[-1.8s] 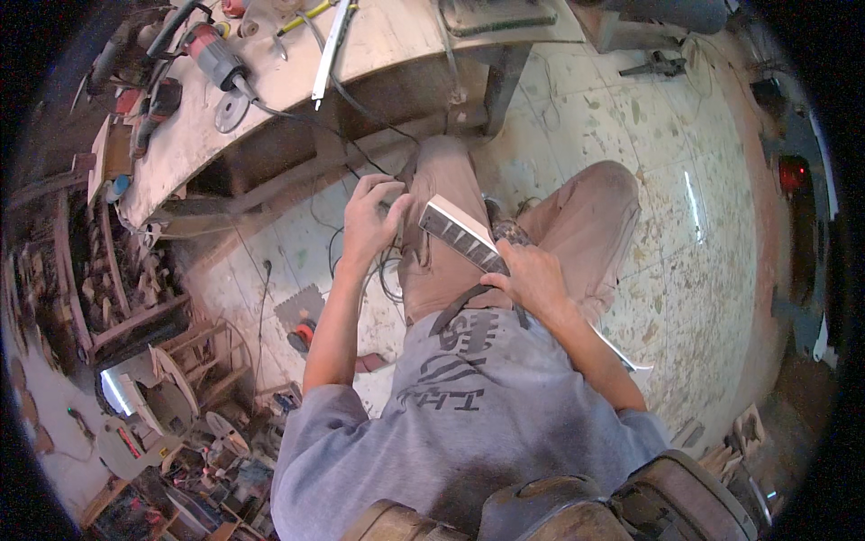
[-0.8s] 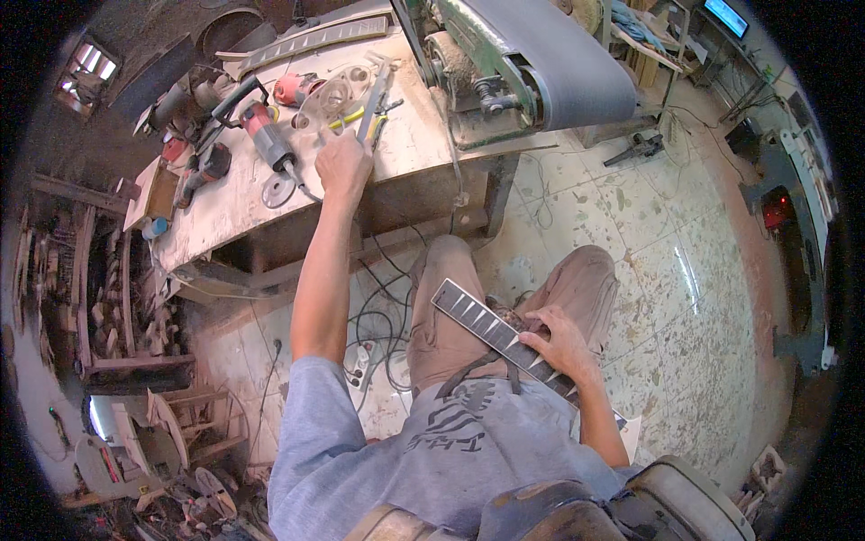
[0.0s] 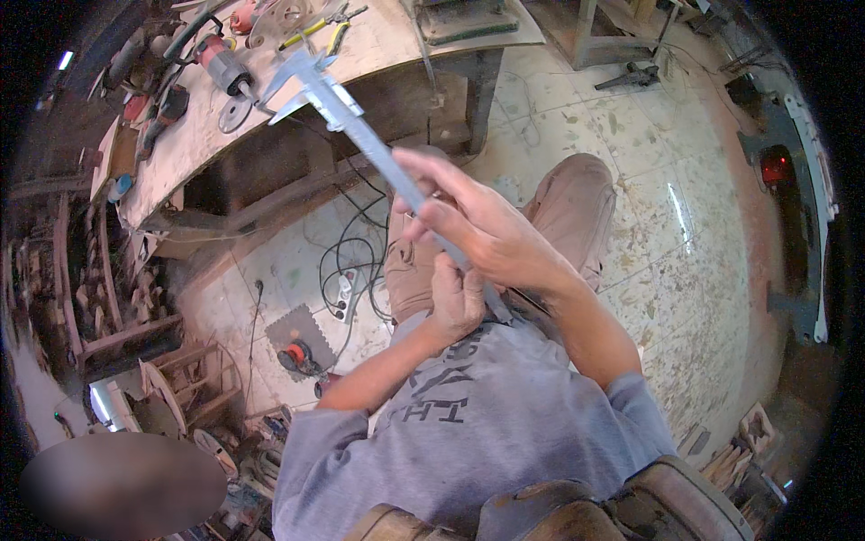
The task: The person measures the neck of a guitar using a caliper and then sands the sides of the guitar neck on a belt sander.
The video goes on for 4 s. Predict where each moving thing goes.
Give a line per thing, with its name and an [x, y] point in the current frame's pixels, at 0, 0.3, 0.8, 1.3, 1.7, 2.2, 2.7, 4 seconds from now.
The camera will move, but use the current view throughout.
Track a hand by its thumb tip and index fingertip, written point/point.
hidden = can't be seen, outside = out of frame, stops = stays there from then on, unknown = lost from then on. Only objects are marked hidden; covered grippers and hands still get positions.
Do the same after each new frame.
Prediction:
guitar neck with dark inlaid fretboard: [530, 300] [527, 280] [529, 262] [778, 168] [802, 161] [626, 228] [530, 261] [534, 256]
steel vernier caliper: [381, 160] [531, 159] [661, 255] [752, 337] [754, 318] [712, 317] [631, 292] [634, 292]
left hand: [477, 270]/[478, 262] [518, 269]/[509, 274] [500, 204]/[516, 215] unknown
right hand: [418, 211]/[400, 176] [547, 187]/[547, 190] [659, 258]/[659, 263] [751, 340]/[739, 345] [747, 320]/[750, 314] [705, 311]/[715, 308] [626, 287]/[638, 276] [628, 279]/[639, 269]

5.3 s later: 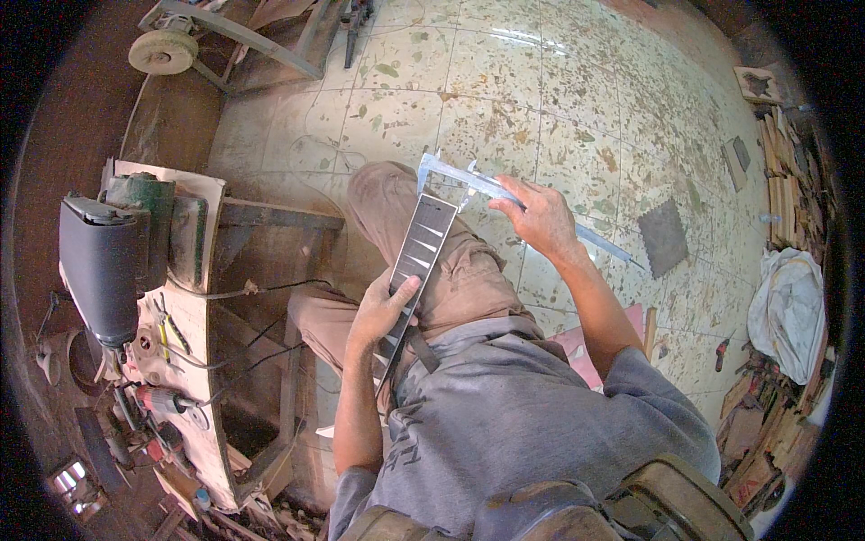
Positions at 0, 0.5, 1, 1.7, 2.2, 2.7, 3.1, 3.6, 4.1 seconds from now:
guitar neck with dark inlaid fretboard: [401, 300] [390, 295] [414, 308] [408, 289] [401, 315] [371, 381] [312, 482] [177, 506] [115, 465]
steel vernier caliper: [514, 200] [516, 200] [515, 202] [513, 201] [423, 238] [237, 311] [200, 299] stops
left hand: [419, 277]/[416, 278] [488, 240]/[484, 188] [460, 209]/[453, 168] [421, 251]/[380, 212] [413, 336]/[389, 325] [386, 392]/[364, 377] [329, 505]/[303, 492] [150, 493]/[128, 485] [90, 430]/[95, 422]
right hand: [493, 206]/[500, 179] [492, 206]/[500, 179] [493, 206]/[498, 179] [495, 203]/[501, 182] [414, 254]/[398, 225] [193, 324]/[185, 316] [196, 393]/[196, 373] [213, 534]/[208, 525] [89, 487]/[141, 506]

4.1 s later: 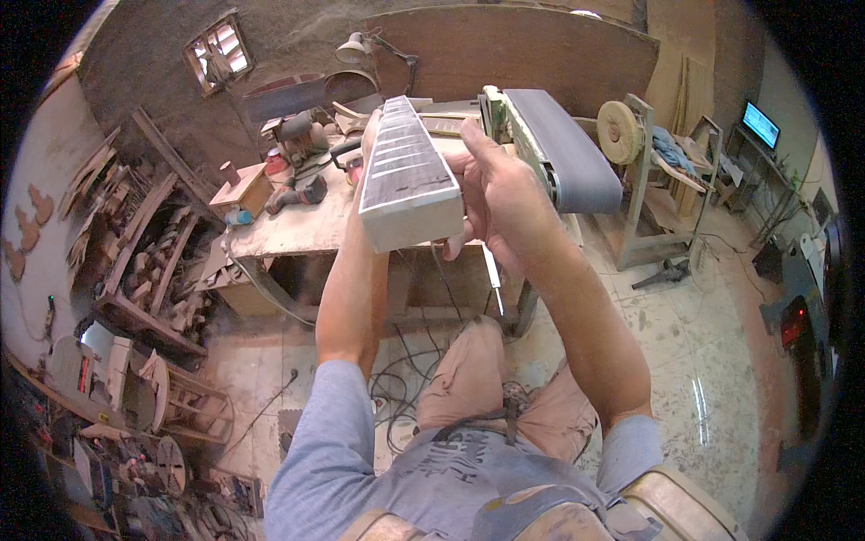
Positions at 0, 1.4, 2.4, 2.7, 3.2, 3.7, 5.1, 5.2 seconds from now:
guitar neck with dark inlaid fretboard: [401, 142] [465, 119] [557, 97] [544, 103] [506, 98] [533, 110] [576, 140] [580, 142]
left hand: [393, 111]/[409, 123] [427, 83]/[445, 86] [453, 67]/[457, 68] [406, 92]/[421, 92] [438, 99]/[440, 85] [502, 96]/[509, 88] [555, 119]/[577, 112] [555, 121]/[578, 112]
right hand: [467, 120]/[406, 172] [554, 88]/[485, 138] [582, 126]/[591, 120] [568, 127]/[579, 121] [539, 118]/[557, 118] [570, 135]/[586, 134] [613, 190]/[644, 188] [614, 192]/[646, 189]

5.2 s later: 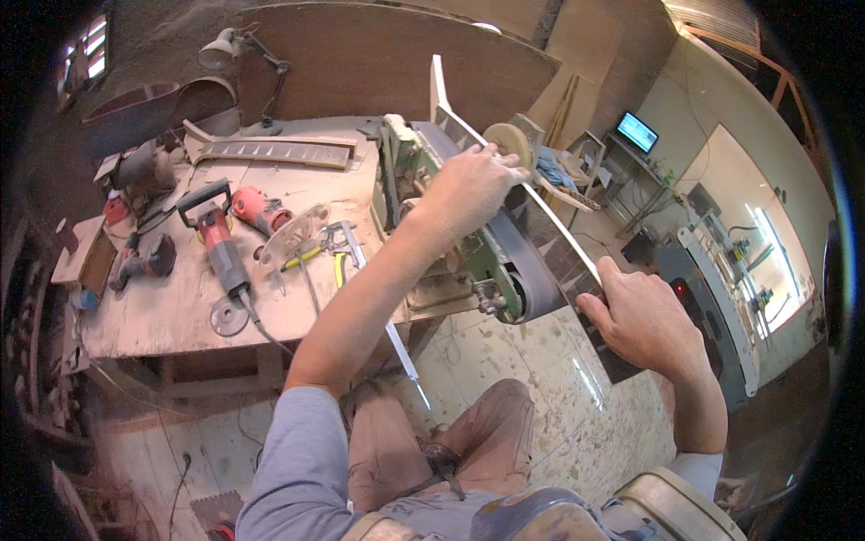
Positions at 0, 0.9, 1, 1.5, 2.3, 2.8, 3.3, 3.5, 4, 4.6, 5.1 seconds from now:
guitar neck with dark inlaid fretboard: [530, 216] [451, 133] [453, 137] [530, 215] [474, 204] [247, 355] [274, 419] [284, 431] [341, 488] [394, 502] [398, 496]
steel vernier caliper: [387, 322] [387, 322] [387, 322] [387, 322] [387, 322] [379, 304] [387, 279] [397, 275] [505, 416] [509, 452] [517, 449]
left hand: [490, 178]/[516, 167] [429, 121]/[443, 106] [440, 129]/[455, 112] [510, 195]/[525, 175] [372, 186]/[416, 175] [233, 369]/[278, 339] [247, 420]/[299, 393] [257, 436]/[315, 415] [314, 485]/[371, 491] [380, 490]/[404, 516] [388, 481]/[411, 512]
right hand: [582, 295]/[610, 286] [464, 152]/[483, 146] [479, 166]/[499, 158] [566, 264]/[591, 255] [566, 366]/[542, 353] [399, 341]/[417, 322] [405, 307]/[417, 307] [413, 322]/[420, 327] [506, 426]/[506, 400] [498, 455]/[504, 442] [499, 450]/[506, 448]

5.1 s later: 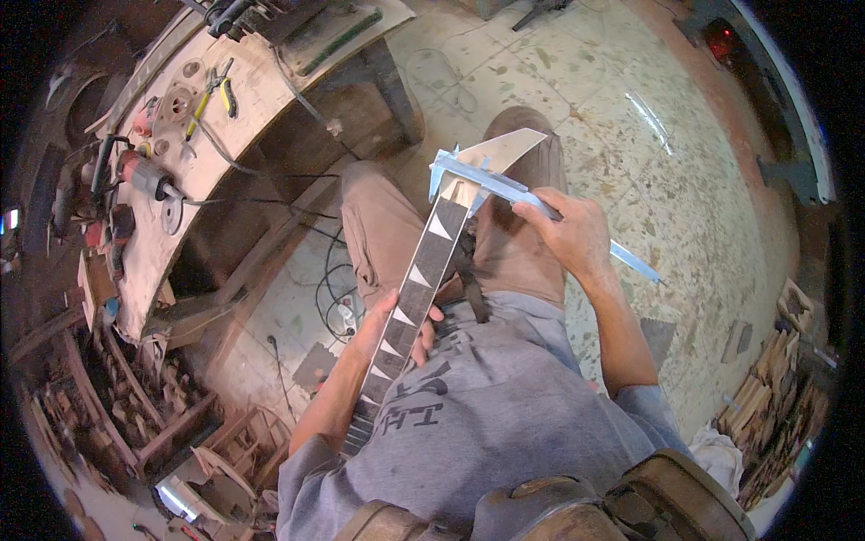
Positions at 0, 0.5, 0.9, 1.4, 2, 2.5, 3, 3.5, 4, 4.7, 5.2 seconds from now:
guitar neck with dark inlaid fretboard: [411, 300] [412, 300] [412, 300] [412, 299] [413, 301] [318, 319] [201, 278] [140, 202] [118, 141] [102, 161] hidden
steel vernier caliper: [538, 206] [540, 202] [545, 204] [545, 203] [541, 200] [369, 140] [254, 107] [253, 118] stops
left hand: [390, 285]/[437, 316] [390, 285]/[437, 316] [390, 283]/[437, 315] [392, 281]/[438, 314] [393, 284]/[440, 313] [300, 353]/[349, 334] [171, 285]/[197, 233] [51, 190]/[57, 137] [65, 136]/[79, 100] unknown
right hand: [518, 209]/[533, 204] [515, 207]/[541, 213] [515, 207]/[543, 215] [515, 207]/[544, 213] [516, 203]/[544, 210] [401, 144]/[388, 122] [262, 115]/[270, 93] [293, 241]/[251, 208] [220, 100]/[155, 200] [235, 320]/[180, 227] unknown

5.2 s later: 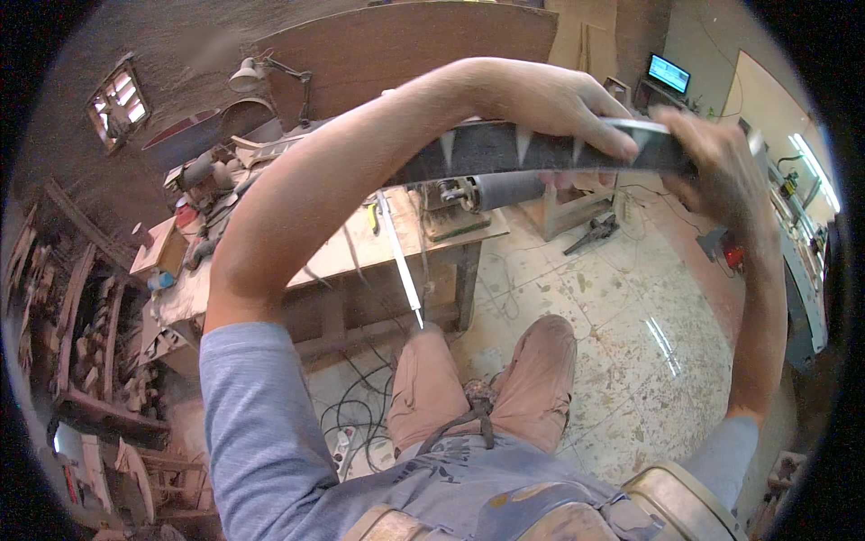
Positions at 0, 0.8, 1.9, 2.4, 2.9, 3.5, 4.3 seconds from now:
guitar neck with dark inlaid fretboard: [520, 146] [567, 175] [571, 177] [566, 151] [576, 153] [570, 157] [472, 127]
left hand: [625, 149]/[608, 152] [466, 99]/[476, 90] [455, 85]/[466, 84] [443, 83]/[452, 82] [454, 85]/[459, 82] [442, 86]/[450, 83] [360, 75]/[367, 69]
right hand: [674, 162]/[657, 108] [661, 290]/[680, 258] [678, 335]/[707, 302] [696, 265]/[706, 233] [707, 260]/[716, 230] [701, 277]/[710, 241] [563, 168]/[555, 143]

